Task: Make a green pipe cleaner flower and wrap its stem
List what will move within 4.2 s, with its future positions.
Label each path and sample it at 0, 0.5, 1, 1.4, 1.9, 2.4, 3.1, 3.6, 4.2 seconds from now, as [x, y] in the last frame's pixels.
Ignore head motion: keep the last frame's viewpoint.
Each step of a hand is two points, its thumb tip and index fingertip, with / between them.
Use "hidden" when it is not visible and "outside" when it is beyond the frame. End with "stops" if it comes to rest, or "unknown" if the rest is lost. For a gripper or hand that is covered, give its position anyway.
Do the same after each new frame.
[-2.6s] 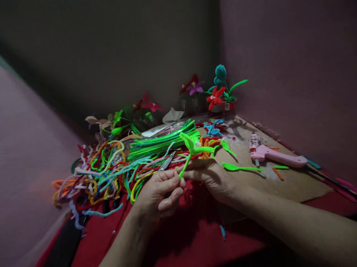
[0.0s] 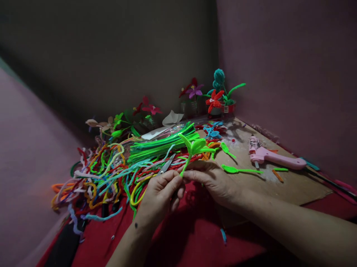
green pipe cleaner flower: [192, 151] [194, 154] [194, 161] [179, 173] [183, 172] [183, 170] [185, 177] [185, 184] [180, 207]
left hand: [184, 175]/[183, 190] [184, 179]/[188, 181] [146, 168]/[162, 172] [179, 192]/[179, 207] [180, 189]/[186, 199] [191, 184]/[189, 192] [164, 179]/[154, 156] [191, 190]/[197, 159] [210, 169]/[203, 179]
right hand: [184, 174]/[183, 177] [185, 171]/[186, 175] [190, 166]/[193, 174] [183, 169]/[187, 176] [187, 170]/[189, 179] [188, 174]/[189, 180] [189, 173]/[189, 178] [185, 179]/[184, 180] [189, 182]/[187, 188]

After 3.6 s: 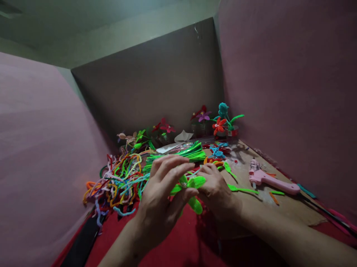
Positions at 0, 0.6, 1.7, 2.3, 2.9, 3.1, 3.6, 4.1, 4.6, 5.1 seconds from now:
green pipe cleaner flower: [190, 187] [185, 204] [190, 187] [192, 182] [203, 156] [205, 156] [201, 155] [200, 158] [198, 161] [198, 160]
left hand: [193, 188]/[197, 168] [206, 177]/[202, 184] [177, 179]/[177, 186] [174, 167]/[181, 177] [197, 179]/[196, 178] [196, 178]/[197, 173] [194, 175]/[196, 179] [194, 178]/[197, 182] [190, 180]/[196, 183] [193, 180]/[193, 190]
right hand: [190, 186]/[189, 187] [192, 189]/[191, 194] [192, 188]/[191, 192] [194, 186]/[195, 194] [199, 170]/[203, 180] [198, 170]/[201, 175] [195, 172]/[190, 169] [195, 176]/[194, 174] [193, 179]/[189, 178] [193, 179]/[194, 184]

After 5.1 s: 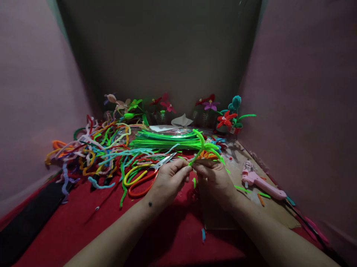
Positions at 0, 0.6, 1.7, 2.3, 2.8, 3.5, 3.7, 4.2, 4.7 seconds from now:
left hand: [193, 167]/[190, 177] [190, 172]/[197, 171] [192, 171]/[194, 175] [193, 170]/[195, 176] [191, 168]/[194, 176] [192, 167]/[190, 173] [191, 167]/[190, 175] [192, 172]/[190, 178] [191, 172]/[195, 176]
right hand: [194, 166]/[193, 172] [194, 164]/[194, 165] [195, 168]/[194, 168] [196, 164]/[199, 173] [196, 166]/[196, 172] [195, 169]/[195, 164] [194, 168]/[191, 160] [194, 170]/[194, 165] [195, 167]/[193, 170]

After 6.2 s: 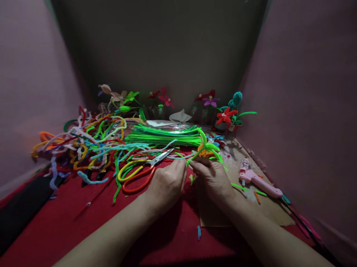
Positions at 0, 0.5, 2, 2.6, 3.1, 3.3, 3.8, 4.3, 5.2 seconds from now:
left hand: [185, 170]/[186, 172] [187, 165]/[188, 173] [182, 171]/[189, 164] [183, 170]/[186, 165] [184, 166]/[185, 172] [188, 167]/[186, 169] [189, 164]/[187, 171] [185, 170]/[185, 172] [183, 170]/[183, 174]

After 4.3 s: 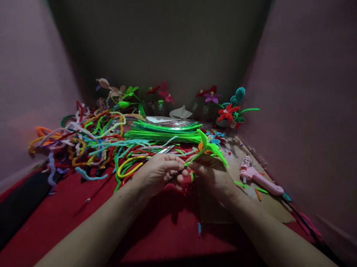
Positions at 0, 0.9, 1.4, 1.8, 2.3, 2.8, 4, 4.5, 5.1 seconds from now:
left hand: [186, 167]/[186, 169] [184, 167]/[184, 171] [184, 170]/[183, 173] [181, 174]/[178, 174] [188, 164]/[192, 164] [186, 162]/[189, 164] [189, 167]/[189, 171] [189, 165]/[190, 163] [184, 161]/[188, 166]
right hand: [190, 163]/[188, 164] [189, 164]/[186, 163] [188, 166]/[186, 165] [187, 170]/[186, 173] [192, 159]/[187, 161] [193, 158]/[190, 160] [193, 162]/[189, 162] [194, 160]/[193, 161] [192, 160]/[187, 164]

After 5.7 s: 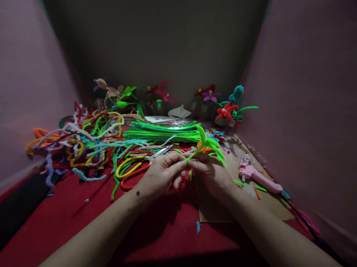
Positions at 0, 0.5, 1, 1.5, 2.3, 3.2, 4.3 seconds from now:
green pipe cleaner flower: [205, 143] [207, 144] [212, 144] [212, 141] [212, 141] [218, 144] [213, 139]
left hand: [189, 164]/[187, 171] [189, 164]/[188, 177] [182, 161]/[186, 163] [187, 162]/[188, 167] [187, 162]/[187, 165] [186, 162]/[187, 165] [189, 164]/[186, 170]
right hand: [189, 161]/[182, 156] [189, 163]/[184, 158] [194, 156]/[189, 159] [191, 158]/[185, 154] [193, 159]/[190, 163] [193, 156]/[190, 164] [190, 160]/[184, 153]

